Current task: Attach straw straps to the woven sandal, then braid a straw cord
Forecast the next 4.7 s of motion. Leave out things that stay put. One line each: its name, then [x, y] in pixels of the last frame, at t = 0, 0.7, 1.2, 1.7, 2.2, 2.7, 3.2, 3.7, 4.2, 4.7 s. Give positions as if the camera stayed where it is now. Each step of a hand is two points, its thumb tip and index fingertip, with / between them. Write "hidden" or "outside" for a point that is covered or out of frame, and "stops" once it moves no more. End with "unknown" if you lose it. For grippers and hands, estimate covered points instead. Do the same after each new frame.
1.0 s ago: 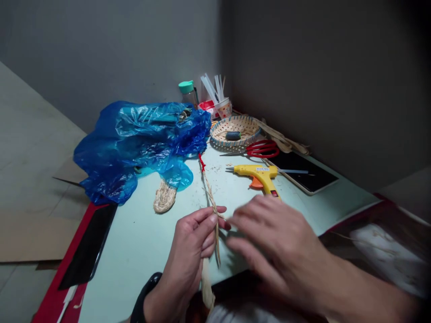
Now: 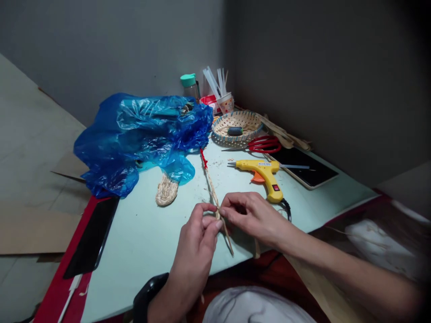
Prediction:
left hand: [220, 217]/[219, 219] [229, 244]/[234, 226] [227, 211]/[228, 217] [226, 213]/[228, 225] [222, 210]/[225, 214] [222, 214]/[215, 205] [214, 220]/[215, 225] [219, 229]/[227, 231] [220, 239]/[228, 225] [222, 218]/[225, 215]
right hand: [223, 211]/[226, 222] [218, 214]/[219, 221] [223, 212]/[221, 223] [241, 225]/[232, 229] [233, 228]/[225, 224] [216, 211]/[221, 224] [220, 214]/[221, 228] [220, 215]/[223, 225] [222, 215]/[223, 227] [223, 213]/[224, 226]

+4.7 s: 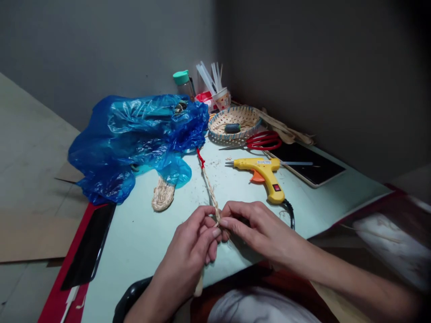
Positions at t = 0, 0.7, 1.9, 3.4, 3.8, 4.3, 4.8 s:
braided straw cord with red tie: [211, 195] [211, 198] [208, 197] [206, 203] [205, 199] [198, 186] [199, 188]
wide dried straw husk: [287, 130] [287, 130] [287, 130] [251, 208] [226, 231] [224, 234] [222, 235]
left hand: [219, 223]/[222, 220] [220, 219]/[223, 230] unknown
right hand: [220, 218]/[222, 232] [221, 225]/[227, 237] [237, 219]/[233, 221] [227, 181]/[237, 180] [215, 216]/[226, 214] [212, 216]/[216, 213] [229, 209]/[227, 203]

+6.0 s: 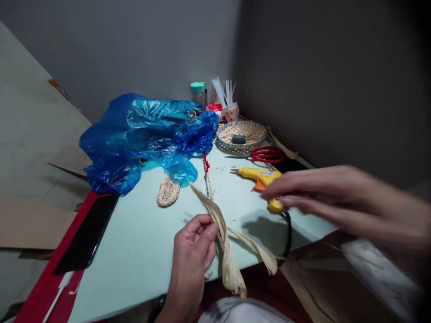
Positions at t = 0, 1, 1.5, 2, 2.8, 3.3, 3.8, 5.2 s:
braided straw cord with red tie: [209, 190] [211, 194] [214, 195] [213, 194] [212, 193] [214, 202] [213, 201] [213, 198]
wide dried straw husk: [222, 235] [245, 250] [240, 249] [240, 252] [250, 270] [279, 217] hidden [299, 158]
thin straw strip: hidden hidden hidden hidden hidden hidden [237, 260] [246, 242]
left hand: [219, 220]/[219, 224] [219, 219]/[221, 227] [233, 231]/[219, 220] [228, 229]/[226, 223] [226, 228]/[226, 227] [228, 226]/[220, 232] [223, 225]/[217, 229] [219, 214]/[220, 217]
right hand: [270, 205]/[253, 200] [230, 235]/[235, 234] [221, 234]/[224, 223] [228, 232]/[225, 229] [224, 229]/[228, 233] [284, 223]/[285, 230] unknown

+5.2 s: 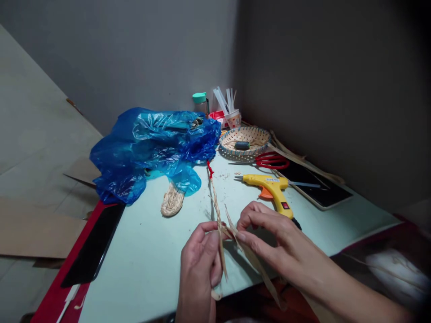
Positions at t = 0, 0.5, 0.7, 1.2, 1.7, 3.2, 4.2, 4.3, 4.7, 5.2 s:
braided straw cord with red tie: [217, 208] [217, 205] [217, 206] [218, 208] [215, 205] [220, 211] stops
thin straw strip: [253, 257] [237, 252] [235, 250] [231, 246] [228, 245] [244, 290] [241, 291] [241, 294] [241, 294] hidden
left hand: [223, 225]/[224, 228] [222, 225]/[226, 226] [223, 226]/[227, 228] [224, 229]/[226, 229] [229, 227]/[223, 225] [229, 232]/[226, 227] [233, 235]/[232, 234] [234, 234]/[232, 235] [230, 230]/[231, 232] [231, 230]/[231, 230]
right hand: [240, 229]/[243, 241] [239, 243]/[234, 251] [237, 243]/[230, 248] [238, 246]/[226, 238] [237, 245]/[227, 243] [242, 245]/[234, 249] [241, 241]/[241, 253] [241, 241]/[243, 254] [244, 245]/[247, 262] [247, 278]/[240, 286]

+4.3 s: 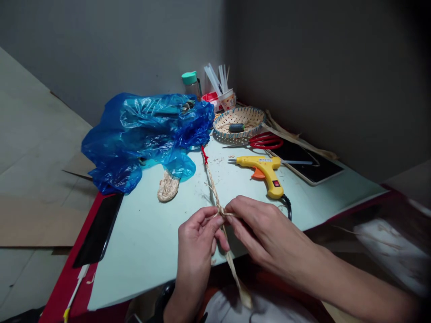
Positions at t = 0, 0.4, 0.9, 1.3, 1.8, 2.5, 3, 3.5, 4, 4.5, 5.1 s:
braided straw cord with red tie: [215, 195] [212, 195] [213, 194] [207, 195] [202, 194] [203, 197] [205, 195] stops
left hand: [224, 213]/[224, 213] [220, 209]/[222, 211] [221, 209]/[222, 209] [218, 214]/[217, 212] [210, 218]/[209, 210] [209, 247]/[219, 238] [202, 228]/[203, 217] [214, 219]/[217, 216] [220, 220]/[222, 229] [216, 221]/[221, 217] [221, 223]/[218, 218]
right hand: [231, 218]/[232, 229] [233, 221]/[236, 235] [236, 249]/[230, 256] [222, 236]/[226, 242] [205, 217]/[203, 226] [206, 216]/[208, 230] [209, 215]/[211, 229] [218, 222]/[216, 230] [240, 232]/[227, 233] [224, 244]/[214, 239] [212, 220]/[209, 228]

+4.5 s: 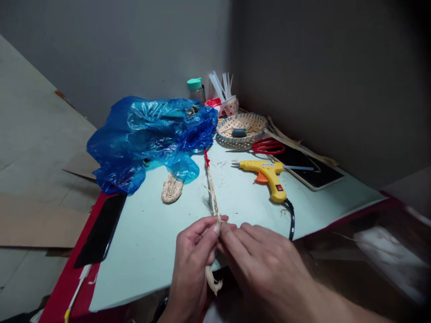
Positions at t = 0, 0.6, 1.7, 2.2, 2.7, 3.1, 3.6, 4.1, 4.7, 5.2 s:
left hand: [223, 222]/[226, 219] [227, 224]/[224, 220] [217, 223]/[216, 216] [230, 220]/[233, 231] [233, 224]/[236, 242] [231, 226]/[237, 222] [231, 229]/[234, 217] [218, 238]/[223, 248] [222, 250]/[228, 242] [234, 229]/[232, 233]
right hand: [230, 246]/[220, 240] [218, 221]/[214, 229] [223, 222]/[225, 244] [234, 226]/[227, 240] [251, 240]/[240, 244] [233, 266]/[229, 267] [222, 223]/[219, 225] [225, 226]/[229, 239] [226, 227]/[228, 235] [242, 231]/[244, 246]

